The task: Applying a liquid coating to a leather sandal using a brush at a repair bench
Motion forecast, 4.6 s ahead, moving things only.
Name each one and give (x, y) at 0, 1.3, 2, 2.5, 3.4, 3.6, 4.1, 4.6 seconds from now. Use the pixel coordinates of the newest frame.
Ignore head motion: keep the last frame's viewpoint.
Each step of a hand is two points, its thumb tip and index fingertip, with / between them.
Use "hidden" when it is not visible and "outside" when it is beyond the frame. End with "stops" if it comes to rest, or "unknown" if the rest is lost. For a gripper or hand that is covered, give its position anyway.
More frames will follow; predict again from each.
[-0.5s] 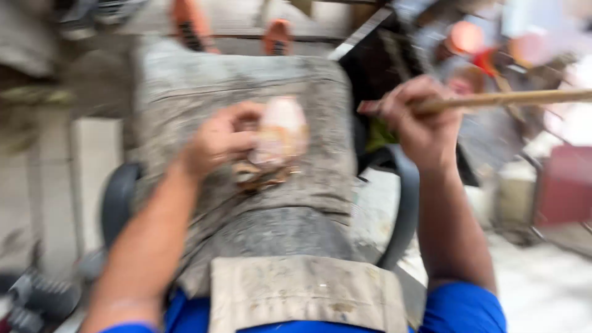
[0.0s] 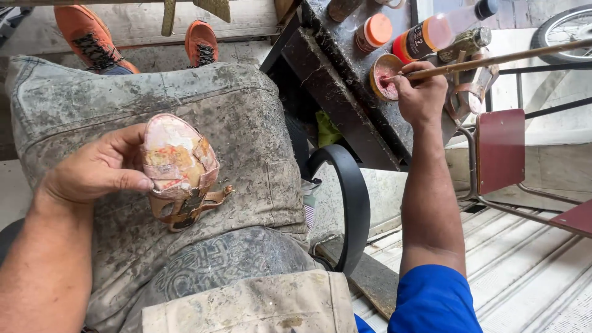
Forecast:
tan leather strappy sandal: (181, 171) (293, 136) (365, 102) (362, 96) (244, 197) (233, 209) (237, 214) (237, 209)
long wooden-handled brush: (490, 61) (505, 43) (510, 45) (497, 82) (367, 159) (371, 173) (369, 172) (349, 159)
left hand: (147, 185)/(170, 142) (297, 81)/(322, 71) (376, 47)/(383, 45) (372, 43)/(379, 41) (240, 183)/(250, 153) (233, 198)/(239, 170) (240, 203)/(249, 171) (240, 196)/(249, 166)
right hand: (398, 76)/(402, 72) (406, 64)/(410, 63) (403, 73)/(408, 70) (450, 76)/(445, 79) (297, 185)/(305, 160) (274, 187)/(290, 166) (263, 202)/(274, 185) (260, 201)/(274, 175)

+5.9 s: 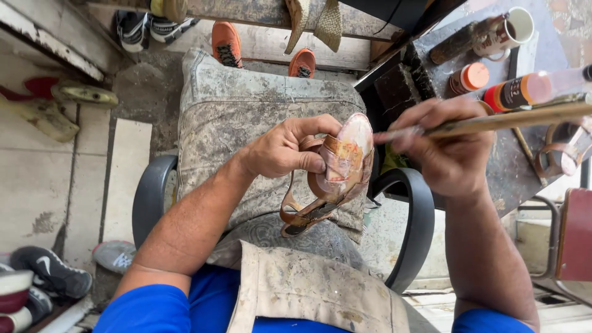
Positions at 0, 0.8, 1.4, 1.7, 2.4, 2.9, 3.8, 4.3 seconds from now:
tan leather strappy sandal: (335, 177) (341, 177) (335, 176) (330, 174) (333, 176) (337, 179) (303, 163) (336, 152)
long wooden-handled brush: (500, 121) (495, 86) (444, 142) (439, 166) (459, 140) (502, 94) outside outside
left hand: (322, 169)/(343, 139) (336, 171)/(358, 141) (337, 154)/(352, 126) (335, 146)/(345, 123) (344, 154)/(355, 127) (336, 158)/(352, 129) (289, 148)/(299, 112) (334, 131)/(349, 101)
right hand: (397, 162)/(412, 145) (389, 133)/(411, 115) (362, 165)/(378, 152) (348, 168)/(365, 163) (356, 141)/(377, 138) (401, 94)/(419, 96) (497, 117)/(509, 117) (499, 114)/(505, 115)

